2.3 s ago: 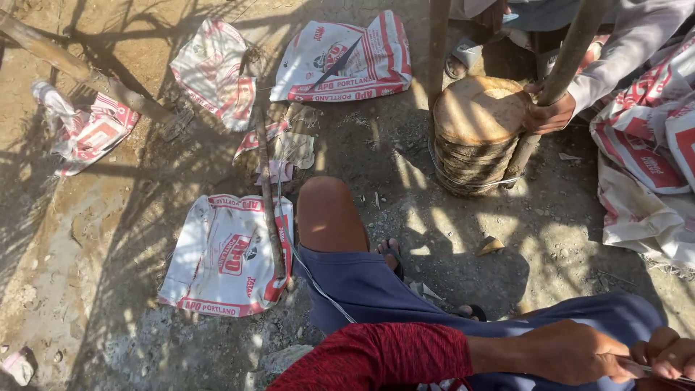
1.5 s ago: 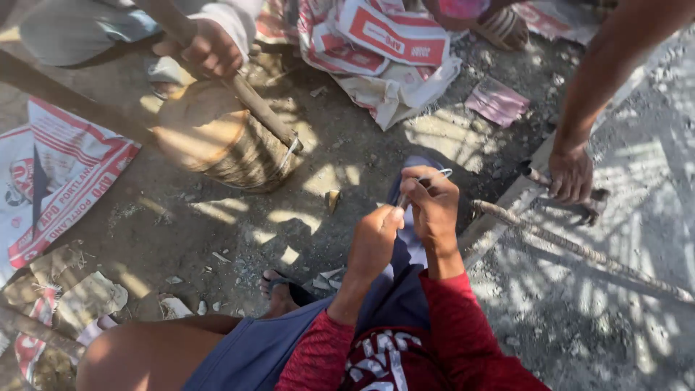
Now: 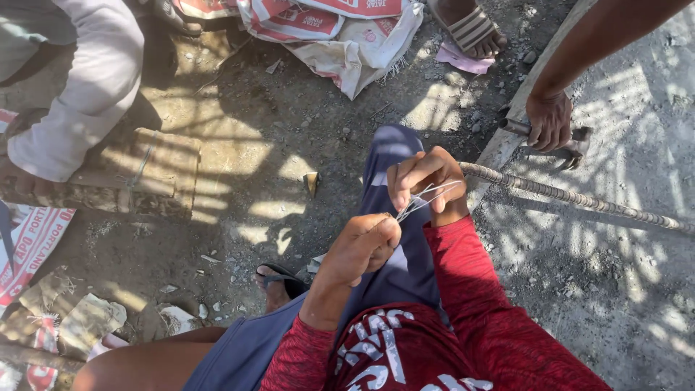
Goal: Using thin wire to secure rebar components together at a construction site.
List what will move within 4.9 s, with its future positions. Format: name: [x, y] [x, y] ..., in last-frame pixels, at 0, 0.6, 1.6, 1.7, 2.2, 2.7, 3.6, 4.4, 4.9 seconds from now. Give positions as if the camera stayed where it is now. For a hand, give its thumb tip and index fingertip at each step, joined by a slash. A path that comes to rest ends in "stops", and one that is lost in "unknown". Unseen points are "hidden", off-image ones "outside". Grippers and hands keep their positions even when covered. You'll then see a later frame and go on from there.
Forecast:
twisted bundle of thin silver wire: [410, 207] [419, 224] [387, 196] [379, 199] [349, 189] [348, 226] [370, 239] [226, 333] [241, 349]
left hand: [388, 219]/[388, 243] [398, 239]/[395, 266] [375, 212]/[380, 233] [372, 212]/[380, 225] [344, 207]/[349, 225] [344, 236]/[352, 258] [372, 250]/[370, 268] [335, 246]/[322, 230] [268, 279]/[264, 279]
right hand: [444, 199]/[406, 171] [453, 225]/[416, 220] [395, 199]/[380, 187] [385, 189]/[375, 179] [385, 198]/[363, 194] [354, 218]/[341, 209] [372, 239]/[377, 225] [410, 185]/[425, 186] [425, 168]/[428, 161]

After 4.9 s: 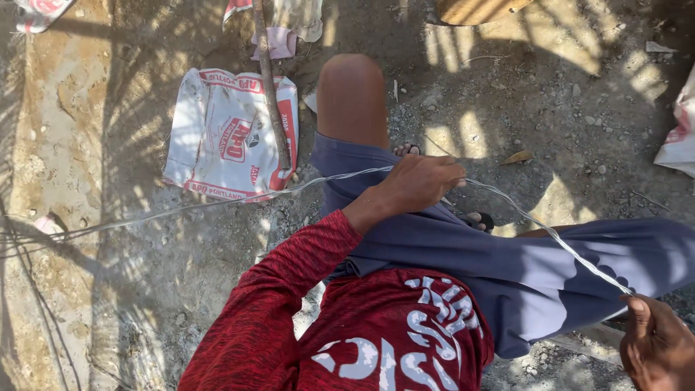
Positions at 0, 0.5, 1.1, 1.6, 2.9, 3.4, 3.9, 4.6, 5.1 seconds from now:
twisted bundle of thin silver wire: [353, 174] [488, 208] [559, 152] [630, 158] [635, 145] [680, 93] outside outside outside
left hand: [462, 187]/[454, 181] [489, 214]/[483, 206] [423, 140]/[419, 136] [431, 116]/[419, 110] [465, 145]/[462, 133] [450, 108]/[453, 120] [459, 101]/[465, 117] [510, 121]/[497, 143] [481, 159]/[465, 161]
right hand: [631, 308]/[630, 305] [616, 320]/[620, 310] outside outside outside outside outside outside outside

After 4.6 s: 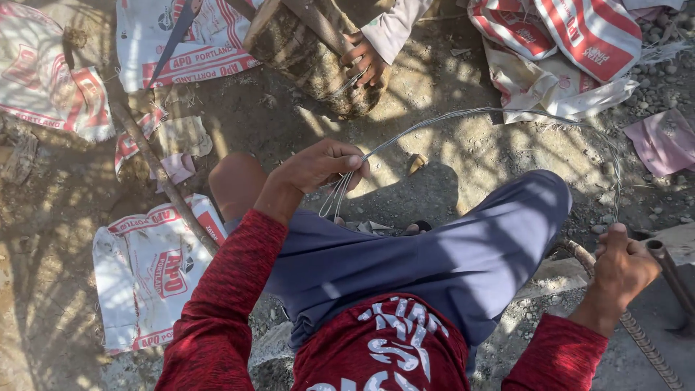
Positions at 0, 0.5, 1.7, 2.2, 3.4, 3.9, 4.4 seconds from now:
twisted bundle of thin silver wire: [516, 111] [520, 137] [592, 164] [566, 160] [594, 152] [618, 184] [550, 132]
left hand: [357, 159]/[362, 177] [363, 192]/[355, 199] [396, 208]/[398, 212] [387, 168]/[381, 163] [403, 188]/[390, 209] [432, 296]/[406, 276] [371, 222]/[347, 239]
right hand: [617, 229]/[603, 240] [659, 259]/[649, 267] [671, 302]/[651, 312] outside/[682, 308] unknown

